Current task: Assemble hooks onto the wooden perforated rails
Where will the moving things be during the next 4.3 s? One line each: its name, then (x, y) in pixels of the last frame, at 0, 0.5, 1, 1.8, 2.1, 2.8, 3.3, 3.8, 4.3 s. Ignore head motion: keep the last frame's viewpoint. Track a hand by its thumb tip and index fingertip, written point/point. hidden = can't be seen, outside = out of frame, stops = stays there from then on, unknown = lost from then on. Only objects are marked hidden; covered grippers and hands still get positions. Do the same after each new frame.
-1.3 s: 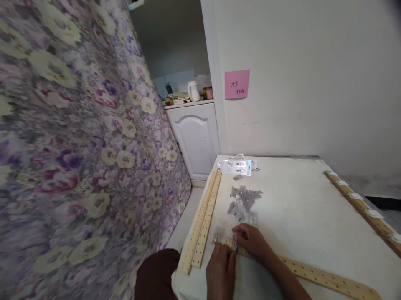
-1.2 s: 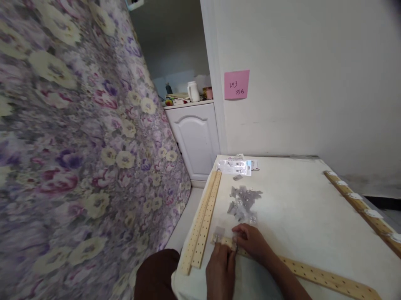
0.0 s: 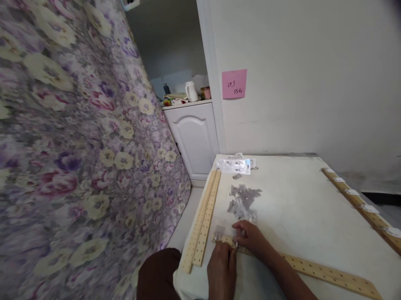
clear adhesive hook: hidden hidden (252, 218) (252, 215) (254, 218) (264, 259) (268, 263) (265, 260) (258, 251)
left hand: (233, 250)/(234, 258) (232, 254)/(234, 262) (236, 258)/(235, 273) (236, 258)/(235, 269) (236, 258)/(236, 267) (247, 248)/(258, 263) (261, 260)/(256, 268) (268, 268)/(261, 273) (252, 268)/(254, 273)
right hand: (238, 240)/(233, 229) (246, 234)/(242, 229) (272, 262)/(266, 254) (257, 214)/(255, 210) (258, 215)/(259, 218) (278, 264)/(280, 266) (282, 258)/(274, 253) (268, 249)/(261, 243) (257, 239)/(250, 239)

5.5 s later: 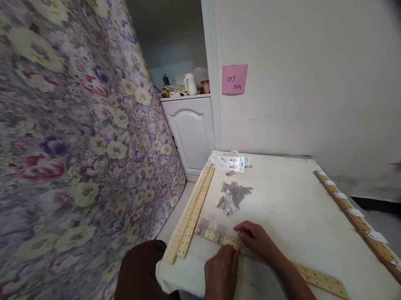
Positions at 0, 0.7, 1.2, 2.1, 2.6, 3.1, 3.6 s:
left hand: (232, 252)/(234, 258) (232, 253)/(234, 259) (232, 253)/(234, 259) (228, 265)/(236, 250) (227, 265)/(236, 251) (230, 262)/(235, 255) (230, 262)/(234, 253)
right hand: (244, 235)/(235, 230) (242, 239)/(235, 231) (243, 244)/(236, 231) (245, 245)/(235, 232) (243, 244)/(235, 231) (263, 255)/(260, 244) (266, 264)/(263, 257)

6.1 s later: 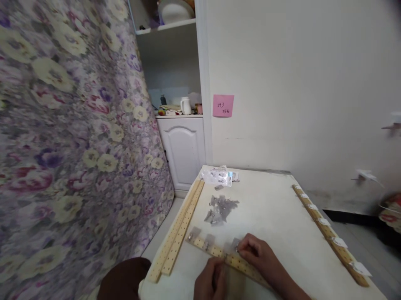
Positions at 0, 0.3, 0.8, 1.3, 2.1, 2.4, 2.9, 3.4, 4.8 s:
clear adhesive hook: (236, 246) (246, 268) (251, 269) (251, 263) stops
left hand: (226, 267)/(226, 265) (243, 266)/(241, 276) (248, 273)/(243, 281) (243, 286)/(244, 290) (244, 282)/(248, 284) (244, 281)/(248, 287) (245, 281)/(250, 285) stops
right hand: (241, 253)/(242, 256) (252, 273)/(252, 277) (257, 263)/(256, 264) (255, 260)/(249, 259) (253, 257)/(248, 257) (254, 258)/(249, 257) (257, 261)/(249, 257) (255, 260)/(249, 257) (252, 265)/(247, 255)

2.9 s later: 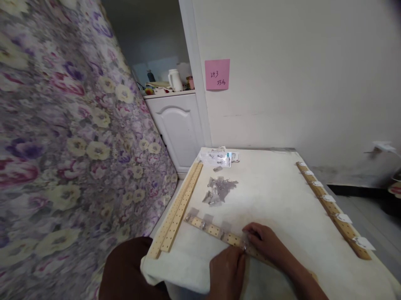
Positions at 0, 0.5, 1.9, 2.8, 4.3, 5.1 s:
clear adhesive hook: hidden hidden hidden hidden (210, 200) (247, 229)
left hand: (239, 256)/(244, 259) (240, 256)/(244, 258) (240, 256)/(244, 258) (236, 262)/(239, 269) (207, 204)/(210, 205) (240, 227)/(242, 233)
right hand: (251, 238)/(244, 234) (249, 237)/(244, 234) (247, 241)/(242, 232) (247, 241)/(244, 230) (255, 224)/(252, 221) (265, 218)/(258, 220)

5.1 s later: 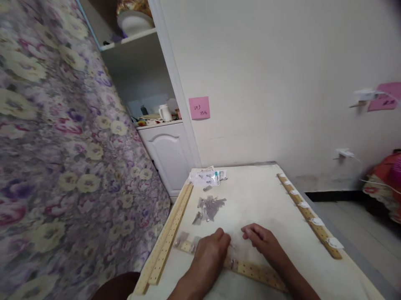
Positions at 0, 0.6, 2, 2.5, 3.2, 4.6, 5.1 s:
clear adhesive hook: (231, 245) (244, 254) (256, 263) (257, 263) stops
left hand: (224, 244)/(227, 250) (240, 255)/(249, 255) (258, 282)/(262, 291) (260, 277)/(263, 289) (261, 277)/(266, 290) (265, 286)/(268, 292) (265, 285)/(269, 292)
right hand: (246, 231)/(242, 235) (243, 259)/(246, 254) (260, 261)/(257, 261) (262, 262)/(257, 261) (263, 269)/(258, 262) stops

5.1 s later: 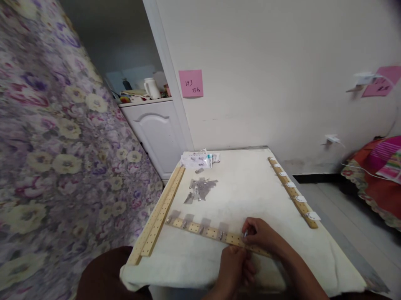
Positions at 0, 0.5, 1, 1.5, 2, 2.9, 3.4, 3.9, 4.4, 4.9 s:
clear adhesive hook: (245, 236) (247, 238) (247, 239) (250, 242) (247, 250) (248, 242) (245, 241) stops
left hand: (249, 253)/(251, 258) (250, 251)/(251, 258) (250, 249)/(250, 259) (242, 245)/(242, 255) (239, 238)/(240, 251) (248, 248)/(250, 257) (246, 247)/(247, 255) (246, 248)/(248, 255) (246, 245)/(249, 256) (246, 251)/(249, 257)
right hand: (249, 242)/(244, 235) (251, 241)/(245, 233) (251, 238)/(248, 234) (257, 238)/(254, 237) (248, 246)/(250, 246) (249, 235)/(246, 230) (249, 235)/(245, 230) (249, 235)/(245, 231) (248, 236)/(245, 231) (248, 238)/(245, 231)

